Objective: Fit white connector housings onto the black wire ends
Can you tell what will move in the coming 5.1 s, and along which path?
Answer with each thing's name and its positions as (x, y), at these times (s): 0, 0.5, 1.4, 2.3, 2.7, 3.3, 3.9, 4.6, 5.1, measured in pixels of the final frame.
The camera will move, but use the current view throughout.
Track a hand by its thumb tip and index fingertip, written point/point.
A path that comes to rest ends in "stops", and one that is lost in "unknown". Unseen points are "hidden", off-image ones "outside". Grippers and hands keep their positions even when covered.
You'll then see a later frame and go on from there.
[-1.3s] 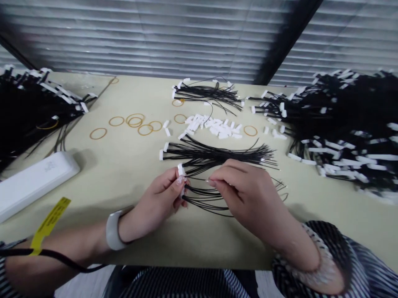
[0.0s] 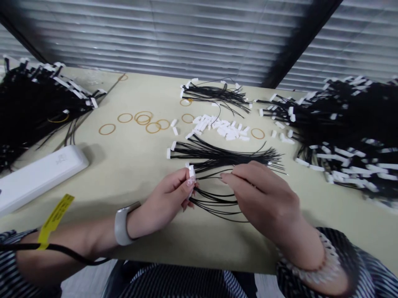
looped black wire harness with white connectors: (213, 201) (209, 202) (206, 202) (202, 199) (206, 197) (216, 188) (207, 171) (212, 174) (214, 196)
left hand: (197, 179)/(194, 190) (197, 179)/(193, 194) (198, 183)/(192, 198) (197, 185)/(193, 198) (197, 180)/(193, 192) (191, 171)/(192, 181) (184, 166)/(188, 173) (188, 168)/(190, 176) (194, 178)/(197, 188)
right hand: (235, 182)/(225, 190) (219, 183)/(219, 191) (211, 184)/(212, 198) (208, 189)/(207, 197) (212, 184)/(214, 194) (245, 168)/(240, 166) (217, 190)/(222, 203) (315, 144)/(311, 118) (227, 180)/(223, 184)

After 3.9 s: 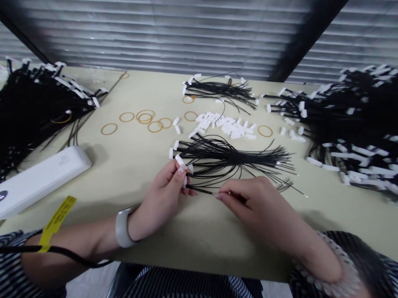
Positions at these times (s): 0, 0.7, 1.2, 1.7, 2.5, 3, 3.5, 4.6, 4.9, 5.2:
looped black wire harness with white connectors: (211, 172) (217, 176) (219, 199) (214, 203) (215, 207) (212, 161) (209, 155) (222, 190) (219, 201) (218, 201)
left hand: (186, 166)/(190, 174) (191, 168)/(193, 177) (197, 179)/(200, 190) (199, 183)/(200, 195) (202, 190)/(200, 203) (181, 160)/(187, 168) (179, 158)/(184, 165) (193, 169)/(196, 177) (199, 179)/(200, 189) (199, 178)/(200, 189)
right hand: (222, 192)/(228, 206) (339, 144)/(336, 114) (233, 183)/(228, 187) (228, 184)/(225, 190) (225, 186)/(229, 198) (259, 166)/(258, 174) (224, 196)/(225, 205) (262, 172)/(255, 152) (236, 180)/(229, 189) (234, 180)/(227, 190)

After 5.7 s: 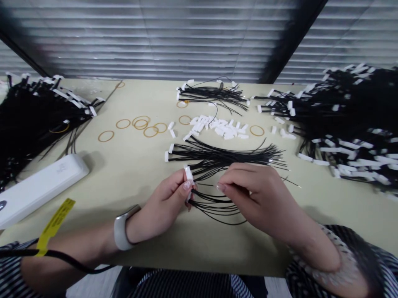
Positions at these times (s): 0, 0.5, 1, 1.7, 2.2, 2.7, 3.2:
looped black wire harness with white connectors: (211, 203) (212, 202) (211, 183) (187, 156) (206, 193) (204, 200) (209, 199)
left hand: (192, 183)/(195, 192) (194, 185)/(196, 197) (186, 172)/(188, 181) (167, 160)/(170, 164) (187, 175)/(189, 185) (190, 183)/(191, 196) (192, 190)/(195, 202)
right hand: (224, 184)/(221, 195) (229, 183)/(218, 189) (236, 174)/(238, 178) (306, 163)/(302, 127) (218, 177)/(213, 181) (216, 180)/(212, 188) (220, 184)/(217, 182)

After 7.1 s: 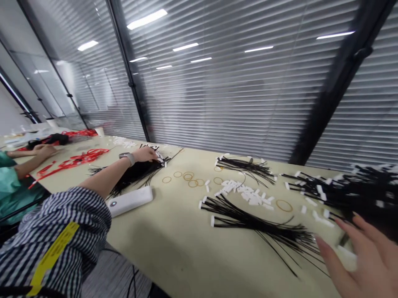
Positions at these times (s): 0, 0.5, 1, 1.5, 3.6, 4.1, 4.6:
bunch of long black wires with white connectors: hidden hidden hidden hidden (84, 153) (86, 172) (92, 218)
left hand: (159, 152)/(159, 151) (163, 157)/(164, 155) (185, 174)/(186, 170) (157, 177)/(157, 174) (64, 114)/(68, 115) unknown

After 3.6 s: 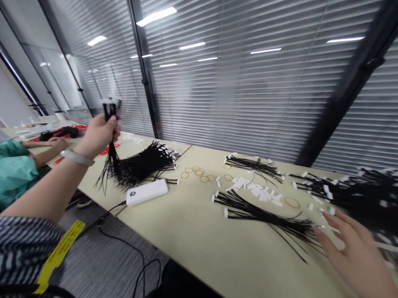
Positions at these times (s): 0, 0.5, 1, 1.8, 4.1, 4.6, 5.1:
small bundle of black wires with white connectors: (264, 216) (264, 216) (264, 216) (257, 217) (381, 264) outside outside
bunch of long black wires with white connectors: (112, 145) (123, 161) (148, 196) (193, 201) hidden hidden (194, 207)
right hand: (318, 228)/(322, 217) (322, 232)/(326, 219) (295, 236)/(282, 224) (253, 212)/(256, 209) (343, 253)/(358, 259) outside outside

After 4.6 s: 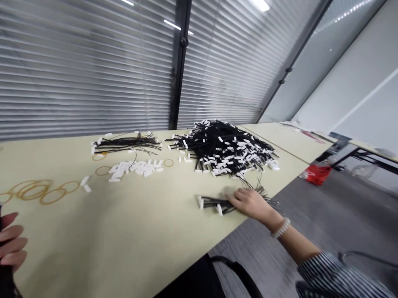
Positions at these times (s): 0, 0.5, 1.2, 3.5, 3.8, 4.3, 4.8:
small bundle of black wires with white connectors: (233, 203) (239, 195) (242, 192) stops
bunch of long black wires with white connectors: hidden (19, 280) (86, 278) (135, 231) (136, 238) stops
right hand: (235, 200)/(227, 199) (243, 193)/(236, 187) (108, 192)/(97, 205) (145, 173)/(142, 172) (136, 178)/(132, 180) (136, 178)/(134, 177) (134, 183)/(133, 182)

